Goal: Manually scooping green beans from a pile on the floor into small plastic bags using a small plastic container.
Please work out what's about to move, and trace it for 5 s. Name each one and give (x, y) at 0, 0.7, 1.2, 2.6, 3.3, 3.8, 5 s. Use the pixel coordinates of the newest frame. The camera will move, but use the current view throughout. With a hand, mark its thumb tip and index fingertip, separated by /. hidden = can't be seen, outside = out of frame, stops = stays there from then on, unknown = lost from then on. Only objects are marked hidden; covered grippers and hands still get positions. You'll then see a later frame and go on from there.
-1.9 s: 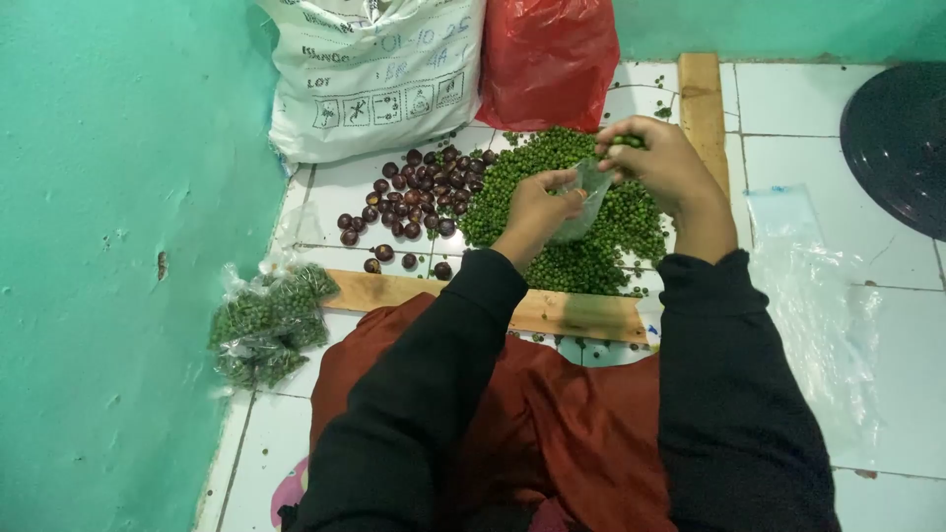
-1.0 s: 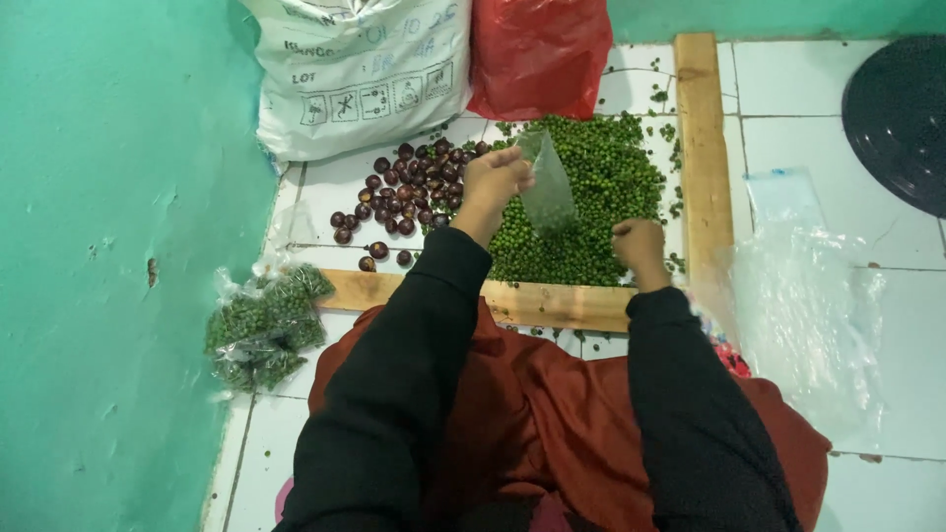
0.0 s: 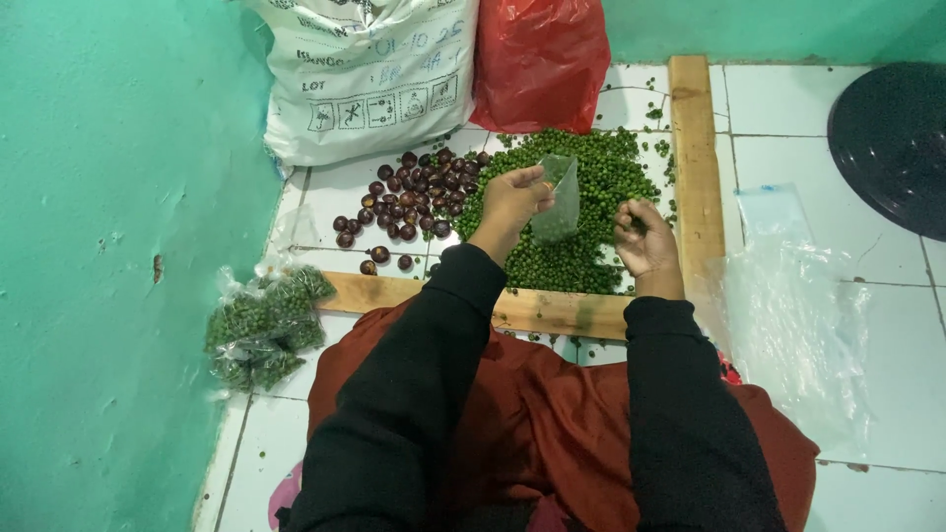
left hand: (553, 188)/(541, 172) (558, 189)/(550, 174) (560, 184)/(544, 170) (526, 174)/(520, 162) (534, 179)/(529, 166) (528, 172)/(522, 156) (536, 180)/(538, 163)
right hand: (629, 202)/(639, 210) (587, 153)/(583, 143) (574, 146)/(566, 139) (588, 271)/(591, 263) (643, 208)/(619, 215) (598, 232)/(598, 228) (598, 218)/(599, 213)

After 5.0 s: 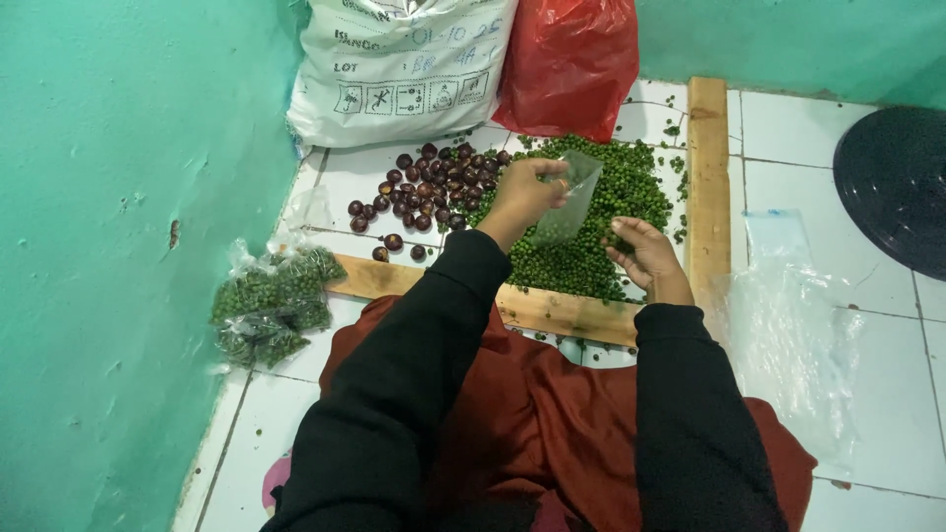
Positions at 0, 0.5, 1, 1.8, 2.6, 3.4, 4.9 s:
small clear plastic bag of green beans: (569, 201) (573, 206) (573, 215) (574, 202) (576, 227) (640, 212) (585, 228)
left hand: (563, 181)/(565, 165) (574, 191)/(575, 172) (582, 192)/(577, 173) (579, 198)/(589, 189) (575, 222)/(560, 221) (607, 197)/(623, 186) (576, 207)/(578, 197)
right hand: (613, 225)/(613, 221) (641, 172)/(636, 160) (587, 179)/(576, 166) (572, 162)/(591, 130) (589, 236)/(579, 237) (600, 214)/(582, 215) (582, 219)/(586, 212)

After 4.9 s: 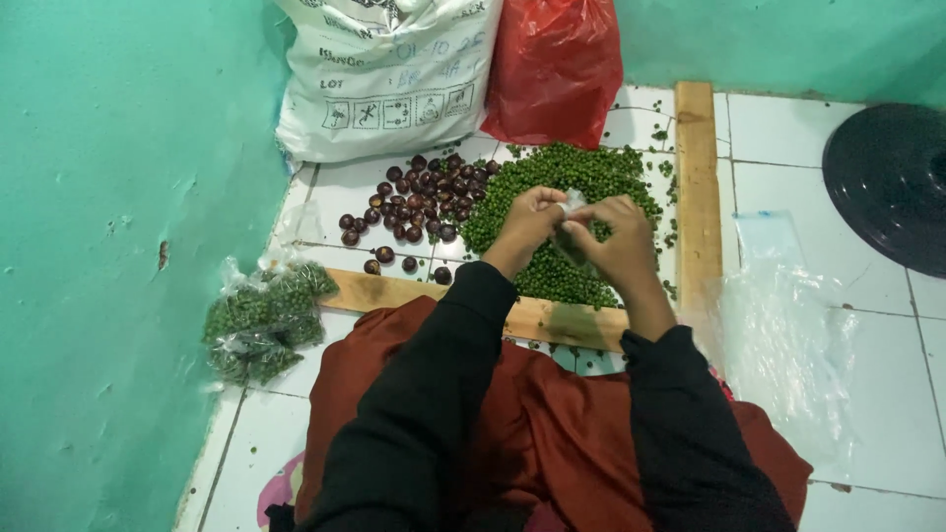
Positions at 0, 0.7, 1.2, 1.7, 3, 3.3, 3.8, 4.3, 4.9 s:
small clear plastic bag of green beans: (572, 233) (593, 224) (578, 230) (566, 238) (578, 260) (573, 245) (561, 239) (401, 195) (236, 284)
left hand: (564, 212)/(565, 202) (600, 207)/(602, 209) (575, 204)/(563, 193) (570, 213)/(577, 204) (587, 232)/(590, 230) (576, 206)/(576, 210) (551, 221)/(547, 226) (382, 185)/(383, 186) (199, 279)/(203, 284)
right hand: (567, 225)/(572, 218) (606, 209)/(604, 209) (585, 219)/(586, 216) (579, 218)/(576, 216) (594, 215)/(594, 215) (582, 215)/(576, 210) (582, 218)/(571, 218) (417, 169)/(413, 172) (239, 258)/(245, 263)

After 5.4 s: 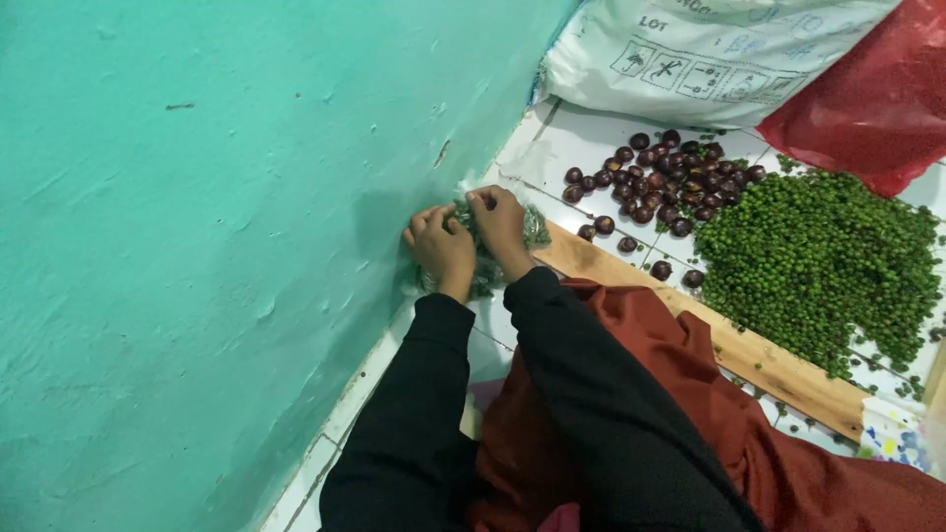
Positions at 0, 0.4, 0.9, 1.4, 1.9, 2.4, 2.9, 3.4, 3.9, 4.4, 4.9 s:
small clear plastic bag: hidden hidden hidden hidden hidden outside outside outside (888, 277) (787, 255) (844, 249)
left hand: (448, 220)/(451, 212) (492, 182)/(494, 178) (740, 191)/(746, 188) outside outside outside outside outside (828, 221)/(834, 224) (727, 236)/(718, 241) (797, 243)/(785, 243)
right hand: (471, 195)/(474, 197) (518, 167)/(515, 169) (767, 203)/(760, 201) outside outside outside outside outside (926, 290)/(918, 285) (836, 267)/(854, 261) (843, 249)/(842, 251)

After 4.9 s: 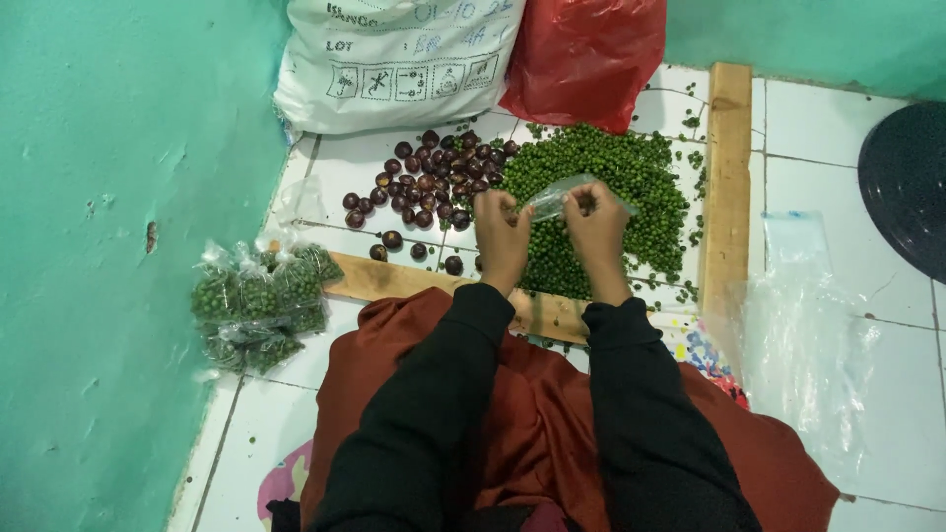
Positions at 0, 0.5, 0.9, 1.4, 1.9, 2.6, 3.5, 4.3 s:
small clear plastic bag: (562, 198) (512, 127) (524, 131) (556, 159) (586, 193) (595, 207) (591, 212) (569, 217)
left hand: (525, 205)/(513, 209) (490, 166)/(493, 147) (506, 176)/(507, 157) (537, 198)/(537, 182) (552, 213)/(561, 196) (589, 194)/(587, 207) (587, 169)/(589, 187) (568, 179)/(559, 194)
right hand: (568, 197)/(569, 198) (555, 209)/(556, 201) (556, 212)/(559, 207) (612, 211)/(591, 212) (608, 210)/(603, 218) (590, 208)/(586, 195) (606, 185)/(594, 184) (568, 213)/(570, 210)

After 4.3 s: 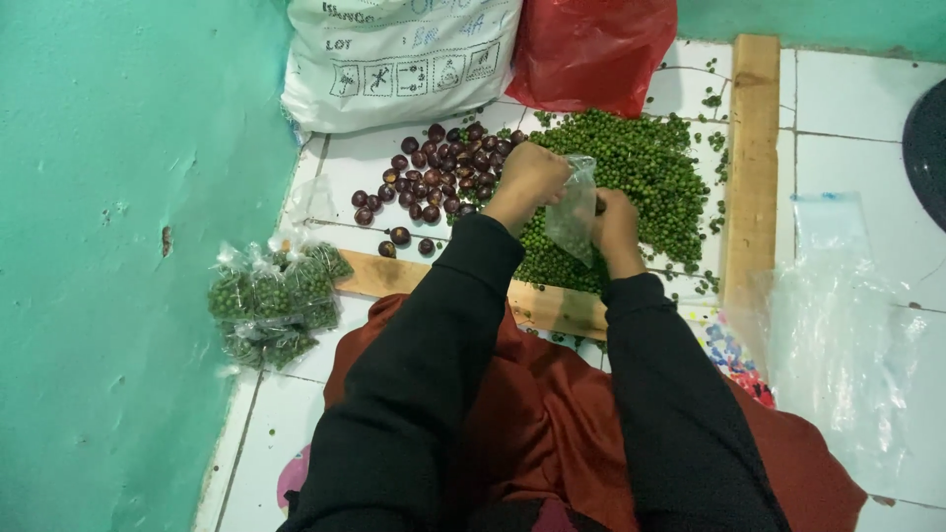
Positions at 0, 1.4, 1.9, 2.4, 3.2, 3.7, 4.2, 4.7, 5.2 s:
small clear plastic bag: (572, 211) (571, 215) (574, 220) (577, 219) (594, 226) (594, 210) stops
left hand: (570, 172)/(562, 188) (567, 176)/(567, 178) (570, 183)/(571, 183) (573, 185)/(575, 182) (601, 185)/(595, 186) (584, 190)/(579, 172) (581, 186)/(577, 170) (583, 185)/(580, 170) (580, 193)/(576, 175)
right hand: (576, 205)/(579, 202) (619, 207)/(620, 193) (588, 229)/(590, 234) (610, 205)/(615, 204) (590, 199)/(587, 185) (619, 163)/(622, 161) (611, 240)/(614, 230) (612, 245)/(625, 232) (649, 230)/(643, 216)

